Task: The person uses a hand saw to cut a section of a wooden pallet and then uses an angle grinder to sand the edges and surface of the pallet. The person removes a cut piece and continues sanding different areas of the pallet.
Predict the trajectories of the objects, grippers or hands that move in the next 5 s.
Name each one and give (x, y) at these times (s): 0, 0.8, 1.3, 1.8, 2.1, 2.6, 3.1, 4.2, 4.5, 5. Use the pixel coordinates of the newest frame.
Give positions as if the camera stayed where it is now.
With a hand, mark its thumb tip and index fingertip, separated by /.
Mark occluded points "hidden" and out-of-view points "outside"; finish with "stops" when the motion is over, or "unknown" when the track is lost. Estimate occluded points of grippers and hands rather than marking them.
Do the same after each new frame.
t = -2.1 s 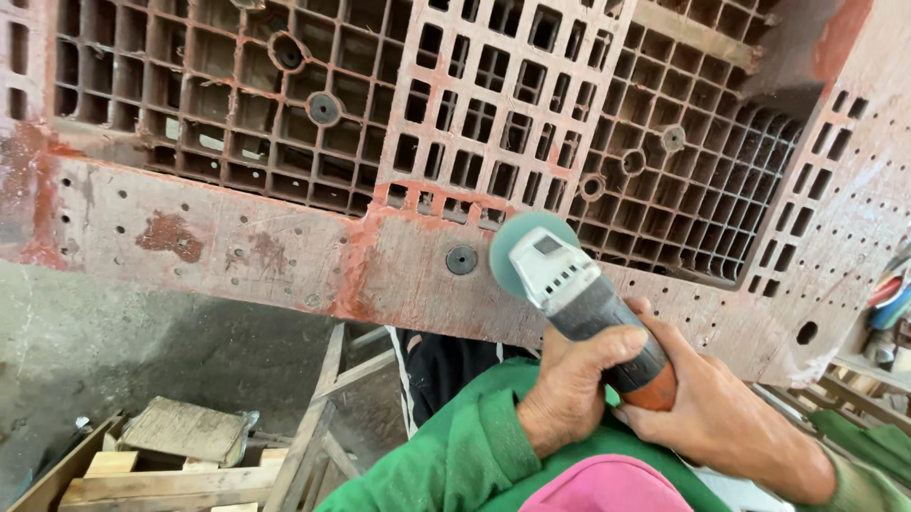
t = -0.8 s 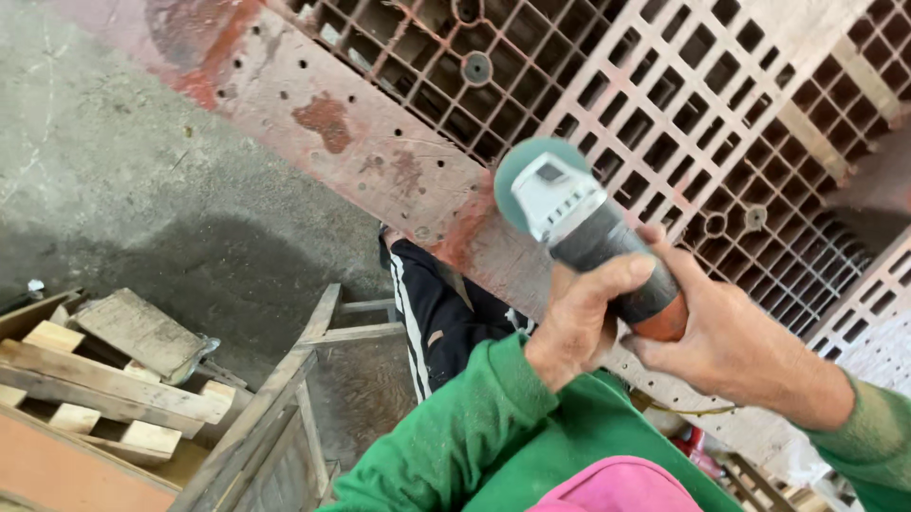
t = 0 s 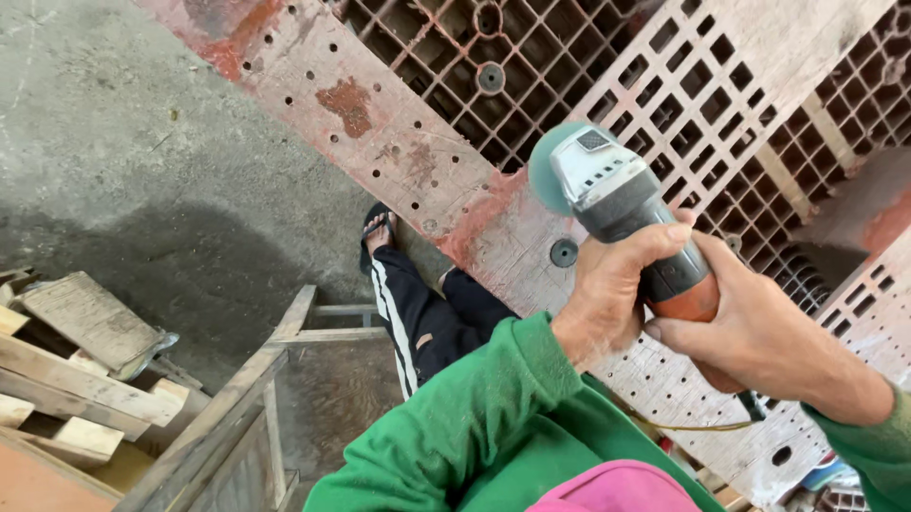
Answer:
angle grinder with green disc: (623, 213) (560, 335) (537, 317) (573, 287) (556, 262) (559, 283) (510, 349) (488, 373) (470, 373) (486, 369)
left hand: (665, 239)/(671, 224) (596, 359)/(601, 324) (581, 362)/(589, 324) (613, 317)/(614, 287) (597, 301)/(599, 268) (597, 317)/(608, 286) (538, 392)/(536, 365) (500, 412)/(514, 374) (495, 421)/(499, 376) (515, 418)/(516, 396)
right hand: (651, 333)/(670, 249) (602, 438)/(607, 320) (605, 433)/(606, 326) (610, 397)/(631, 289) (609, 381)/(630, 276) (586, 394)/(615, 297) (481, 445)/(544, 392) (499, 454)/(532, 377) (464, 465)/(514, 370) (465, 469)/(528, 381)

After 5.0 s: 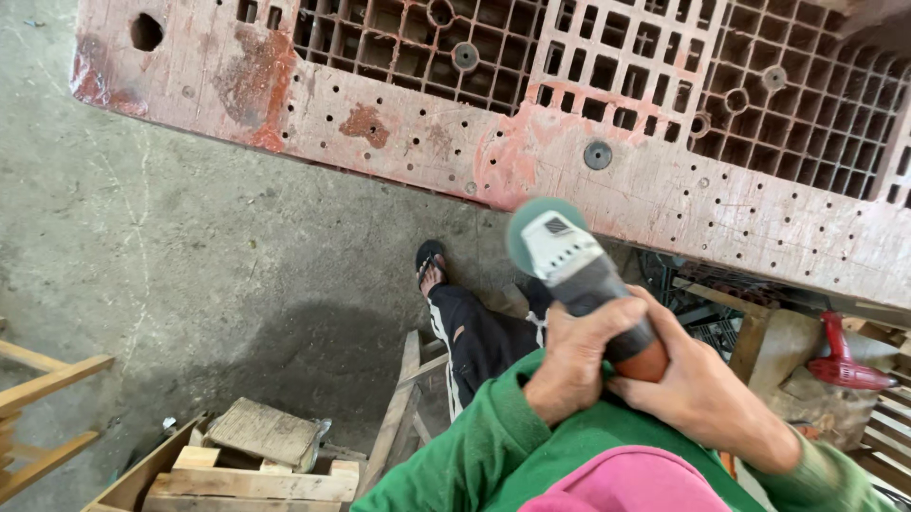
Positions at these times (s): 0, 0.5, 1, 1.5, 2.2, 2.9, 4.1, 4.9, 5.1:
angle grinder with green disc: (585, 284) (603, 256) (510, 226) (426, 120) (357, 46) (347, 92) (350, 124) (319, 134) (334, 144)
left hand: (630, 305)/(624, 291) (642, 276)/(638, 269) (546, 242)/(542, 237) (446, 123)/(458, 129) (362, 20)/(380, 32) (370, 74)/(373, 79) (354, 81)/(368, 86) (323, 102)/(336, 97) (324, 100)/(341, 94)
right hand: (612, 382)/(634, 284) (600, 352)/(642, 271) (505, 324)/(552, 255) (452, 228)/(486, 137) (422, 139)/(427, 58) (404, 183)/(406, 111) (416, 184)/(400, 104) (413, 193)/(386, 109) (404, 194)/(369, 108)

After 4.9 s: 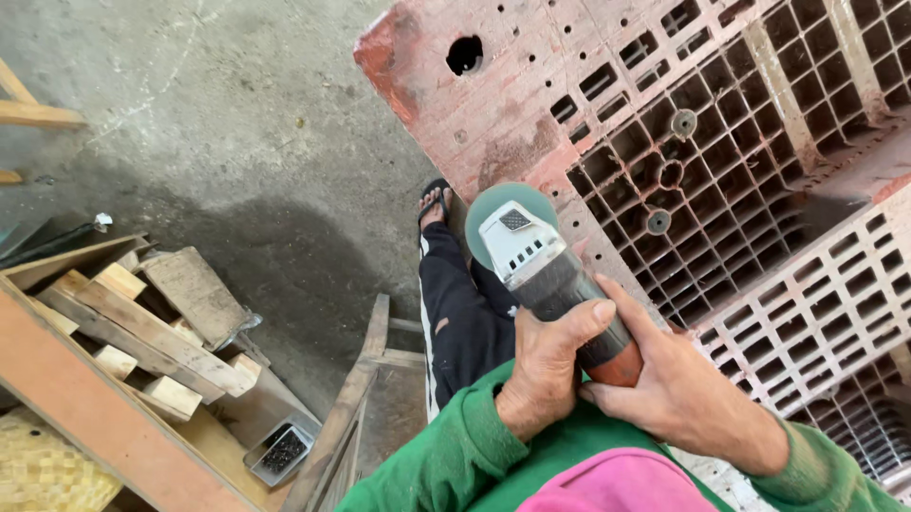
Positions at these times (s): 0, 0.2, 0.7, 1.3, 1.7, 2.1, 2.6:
angle grinder with green disc: (549, 283) (563, 314) (626, 238) (574, 277) (571, 271) (555, 297) (524, 330)
left hand: (607, 323)/(594, 281) (610, 323)/(603, 287) (669, 280)/(663, 252) (627, 299)/(623, 269) (628, 296)/(623, 264) (599, 336)/(597, 309) (543, 382)/(549, 362)
right hand: (598, 407)/(605, 288) (595, 410)/(602, 290) (636, 363)/(676, 255) (610, 381)/(636, 264) (612, 375)/(633, 260) (575, 410)/(607, 293) (483, 424)/(570, 359)

